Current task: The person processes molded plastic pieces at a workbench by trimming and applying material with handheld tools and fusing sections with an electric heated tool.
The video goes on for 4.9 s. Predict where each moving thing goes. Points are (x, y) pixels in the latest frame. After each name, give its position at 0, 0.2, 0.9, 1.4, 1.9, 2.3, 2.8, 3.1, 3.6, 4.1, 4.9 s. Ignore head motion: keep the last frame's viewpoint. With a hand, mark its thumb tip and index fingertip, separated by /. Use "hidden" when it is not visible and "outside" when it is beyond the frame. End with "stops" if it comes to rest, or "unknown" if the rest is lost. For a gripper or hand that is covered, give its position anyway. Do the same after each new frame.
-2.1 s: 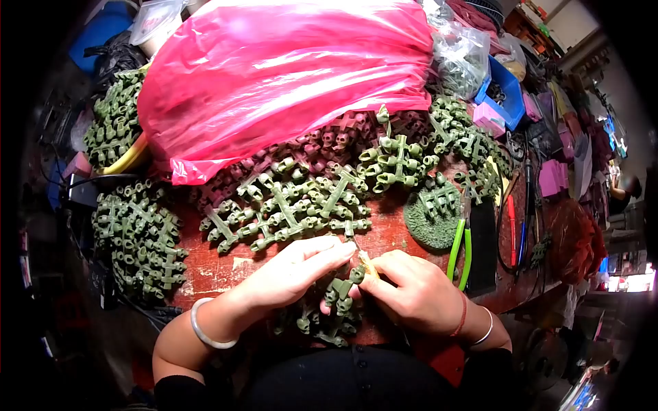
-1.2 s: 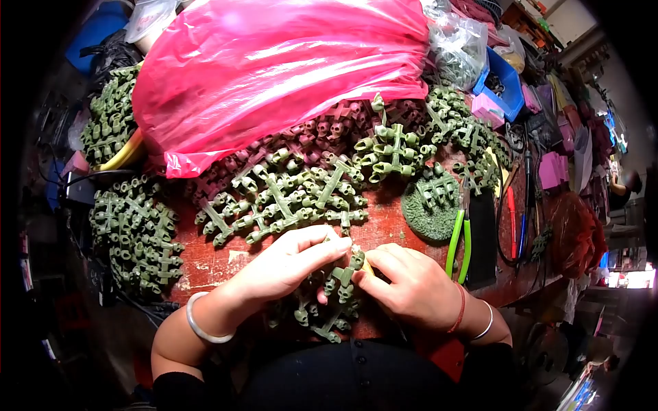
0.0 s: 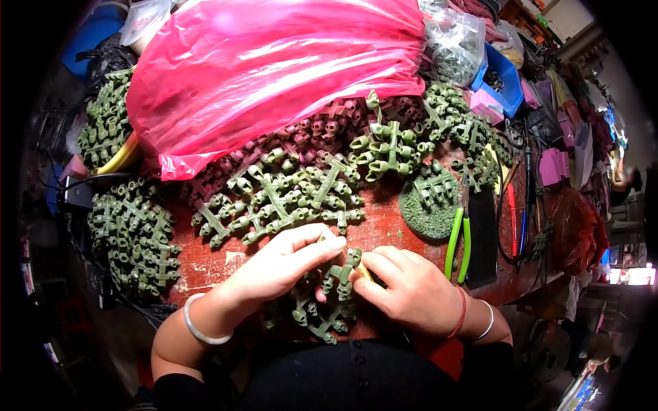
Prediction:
left hand: (339, 240)/(341, 261) (339, 239)/(341, 261) (340, 239)/(342, 260) (339, 240)/(341, 261) (339, 239)/(343, 260) (340, 241)/(342, 260) (340, 239)/(342, 260) (340, 239)/(342, 260) (339, 238)/(341, 259) (340, 240)/(341, 260) (347, 252)/(342, 261)

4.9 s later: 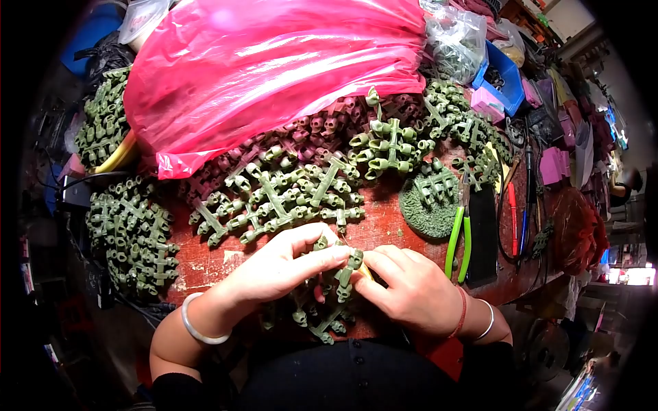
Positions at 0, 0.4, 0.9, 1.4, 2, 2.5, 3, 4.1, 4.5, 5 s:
yellow-handled trimming knife: (367, 271) (367, 272) (366, 272) (367, 273) (366, 273) (366, 273) (366, 274) (385, 296) (411, 286) (416, 295)
green molded sprue cluster: (339, 269) (339, 270) (338, 269) (338, 268) (337, 267) (337, 268) (337, 267) (333, 266) (325, 275) (330, 276)
left hand: (346, 251)/(341, 260) (350, 256)/(340, 261) (348, 253)/(342, 260) (347, 248)/(341, 259) (346, 248)/(340, 257) (345, 247)/(338, 258) (345, 247)/(338, 257) (337, 240)/(342, 250) (332, 235)/(346, 257) (336, 240)/(347, 261)
right hand: (367, 289)/(358, 271) (367, 290)/(359, 272) (367, 289)/(359, 272) (368, 290)/(360, 272) (367, 290)/(360, 273) (367, 291)/(361, 273) (367, 291)/(361, 274) (359, 301)/(355, 264) (367, 298)/(364, 256) (371, 312)/(370, 274)

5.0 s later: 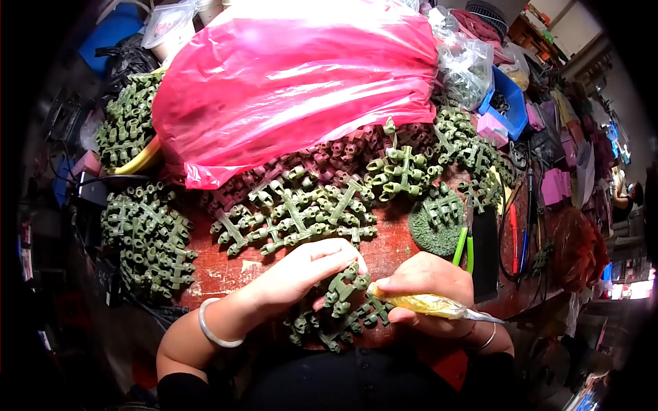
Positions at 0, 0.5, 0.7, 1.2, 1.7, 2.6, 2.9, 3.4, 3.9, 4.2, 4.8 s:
yellow-handled trimming knife: (424, 304) (381, 288) (408, 286) (407, 286) (403, 288) (395, 290) (391, 293) (388, 298) (406, 293) (438, 259) (466, 289)
green molded sprue cluster: (344, 288) (346, 289) (353, 281) (338, 278) (102, 229) (105, 243) (105, 245) hidden hidden hidden hidden
green molded sprue with tubular sockets: hidden hidden hidden hidden hidden hidden hidden (119, 242) (138, 235) (389, 273) (347, 238)
left hand: (352, 255)/(361, 274) (349, 253)/(363, 268) (348, 244)/(368, 261) (340, 245)/(359, 259) (76, 199)/(87, 186) (101, 256)/(100, 236) (94, 253)/(88, 235) (130, 261)/(125, 247) (150, 261)/(128, 246) (381, 294)/(381, 285) (368, 257)/(371, 233)
right hand: (382, 319)/(383, 285) (376, 296)/(354, 284) (388, 283)/(374, 266) (388, 276)/(372, 258) (386, 280)/(374, 265) (381, 279)/(366, 272) (379, 286)/(364, 278) (376, 291)/(361, 283) (379, 280)/(369, 269) (413, 250)/(408, 233) (444, 284)/(403, 245)

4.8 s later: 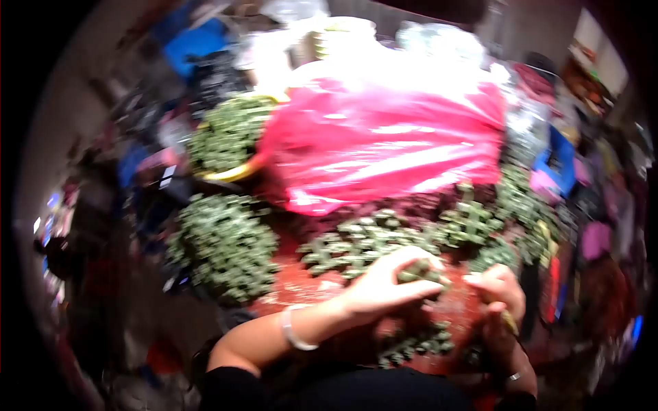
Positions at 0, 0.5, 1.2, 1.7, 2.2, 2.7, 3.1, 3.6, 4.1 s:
yellow-handled trimming knife: (508, 321) (494, 312) (492, 319) (495, 317) (491, 329) (490, 333) (546, 292) (536, 319) (531, 321)
green molded sprue with tubular sockets: (422, 273) (422, 276) (423, 276) (418, 278) (414, 288) (418, 279) (419, 277) (422, 286) (421, 281)
left hand: (436, 290)/(440, 272) (433, 288)/(441, 267) (433, 292)/(443, 269) (422, 292)/(440, 271) (417, 297)/(439, 278) (426, 291)/(432, 268) stops
right hand: (493, 314)/(465, 283) (458, 306)/(463, 288) (457, 307)/(466, 285) (461, 301)/(471, 282) (457, 310)/(464, 295) (457, 310)/(463, 294) (528, 268)/(525, 252) (515, 310)/(537, 304) (510, 311)/(535, 304)

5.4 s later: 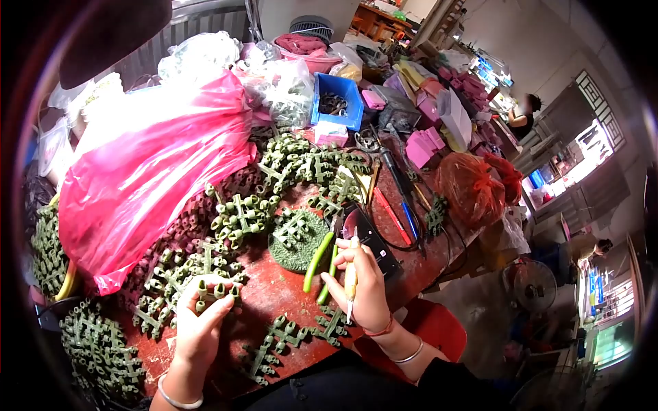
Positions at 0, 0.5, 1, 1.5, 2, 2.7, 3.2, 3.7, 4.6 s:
yellow-handled trimming knife: (351, 277) (334, 240) (399, 182) (429, 194) (398, 265) (409, 256) (347, 296) (341, 298) (340, 298)
green molded sprue with tubular sockets: (218, 295) (217, 293) (221, 295) (220, 297) (224, 304) (225, 309) (227, 305) stops
green-handled cutting pliers: (326, 257) (299, 232) (288, 232) stops
black electric soldering iron: (393, 170) (393, 170) (388, 162) (401, 157) (363, 242) (380, 233) (311, 282) stops
left hand: (229, 299)/(223, 283) (228, 299)/(223, 282) (234, 301)/(229, 284) (234, 305)/(227, 283) (245, 308)/(238, 292) (243, 308)/(240, 292) stops
right hand: (324, 277)/(336, 261) (310, 240)/(317, 227) (388, 174)/(398, 167) (404, 175)/(412, 160) (374, 251)/(381, 241) (379, 244)/(389, 234) (312, 294)/(319, 277) (308, 299)/(315, 281) (307, 299)/(314, 280)

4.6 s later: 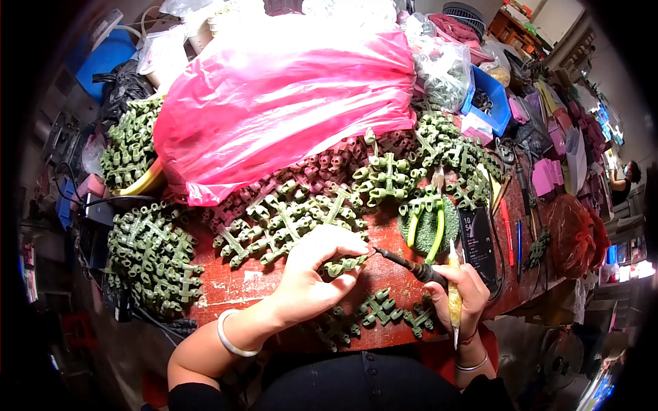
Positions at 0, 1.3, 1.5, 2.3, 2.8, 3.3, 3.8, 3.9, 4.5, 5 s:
yellow-handled trimming knife: (454, 294) (524, 197) (452, 229) (440, 281) (419, 279) (434, 266) (417, 282) (418, 282) (393, 297) (372, 308)
green molded sprue with tubular sockets: (344, 265) (333, 272) (333, 271) (327, 262) (331, 268) (285, 241) (135, 244) (126, 261) stops
black electric soldering iron: (421, 270) (528, 166) (520, 180) stops
small green molded sprue: (422, 203) (422, 203) (421, 214) (372, 255) (374, 265) (374, 255) (366, 270) (367, 269) (347, 288) (332, 294)
single small green molded piece: hidden hidden hidden hidden hidden (300, 331) (300, 331) (300, 331) (293, 324) (284, 309)
left hand: (353, 268)/(360, 254) (345, 267)/(357, 250) (354, 268)/(359, 250) (356, 263)/(364, 248) (361, 272)/(367, 254) (317, 230)/(321, 218) (145, 240)/(123, 216) (146, 250)/(122, 222) (298, 325)/(291, 314) (294, 315)/(284, 301)
right hand: (422, 283)/(438, 268) (517, 177)/(520, 166) (434, 214)/(438, 197) (402, 270)/(403, 239) (389, 261)/(384, 246) (401, 252)/(396, 240) (391, 266)/(381, 258) (389, 266)/(378, 258) (360, 281)/(352, 277) (355, 300)/(335, 286)

